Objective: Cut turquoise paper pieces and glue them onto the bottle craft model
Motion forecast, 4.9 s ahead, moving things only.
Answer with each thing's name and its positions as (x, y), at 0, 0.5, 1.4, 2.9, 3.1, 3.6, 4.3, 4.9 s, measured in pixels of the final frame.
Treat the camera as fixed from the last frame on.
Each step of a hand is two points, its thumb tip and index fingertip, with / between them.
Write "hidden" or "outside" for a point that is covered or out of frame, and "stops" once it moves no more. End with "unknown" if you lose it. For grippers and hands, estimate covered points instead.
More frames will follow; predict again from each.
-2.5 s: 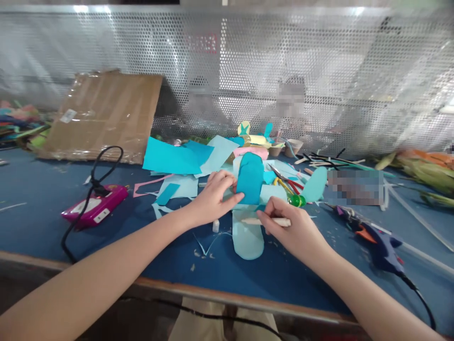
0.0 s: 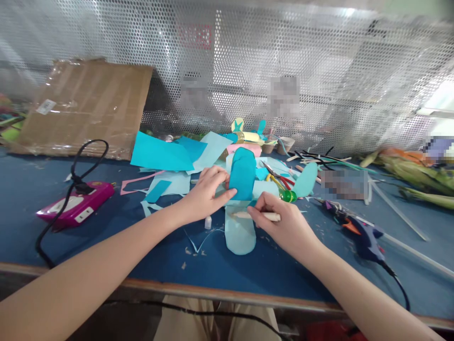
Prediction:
cream marker pen: (257, 216) (256, 216) (268, 216) (263, 219) (263, 219) (266, 217) (263, 217) (268, 216)

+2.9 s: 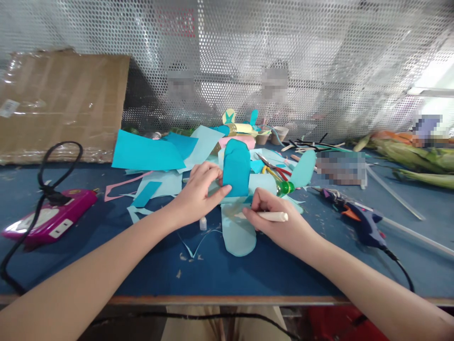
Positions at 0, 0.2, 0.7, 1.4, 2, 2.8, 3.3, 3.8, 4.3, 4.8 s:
right hand: (245, 209)/(260, 214) (245, 209)/(260, 213) (248, 207)/(263, 214) (247, 207)/(263, 213) (250, 206)/(265, 212) (252, 207)/(266, 213) (254, 208)/(269, 212) (255, 208)/(269, 212) (248, 207)/(263, 212) (247, 207)/(260, 213)

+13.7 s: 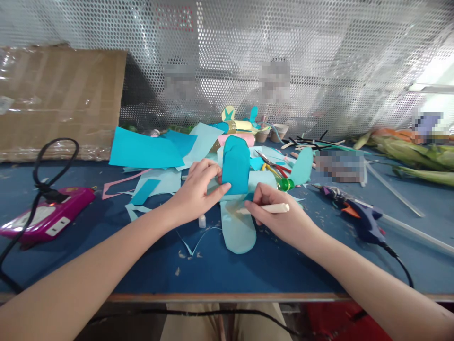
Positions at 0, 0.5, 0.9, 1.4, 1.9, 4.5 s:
left hand: (227, 185)/(218, 185) (227, 184)/(218, 186) (226, 185)/(218, 185) (227, 184)/(219, 185) (227, 184)/(219, 185) outside

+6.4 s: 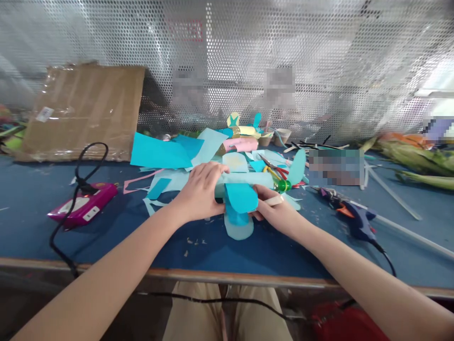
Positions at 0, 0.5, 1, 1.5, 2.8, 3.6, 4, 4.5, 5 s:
cream marker pen: (265, 204) (259, 207) (259, 207) (261, 208) (263, 207) (260, 210) stops
left hand: (229, 200)/(229, 176) (235, 186)/(225, 170) stops

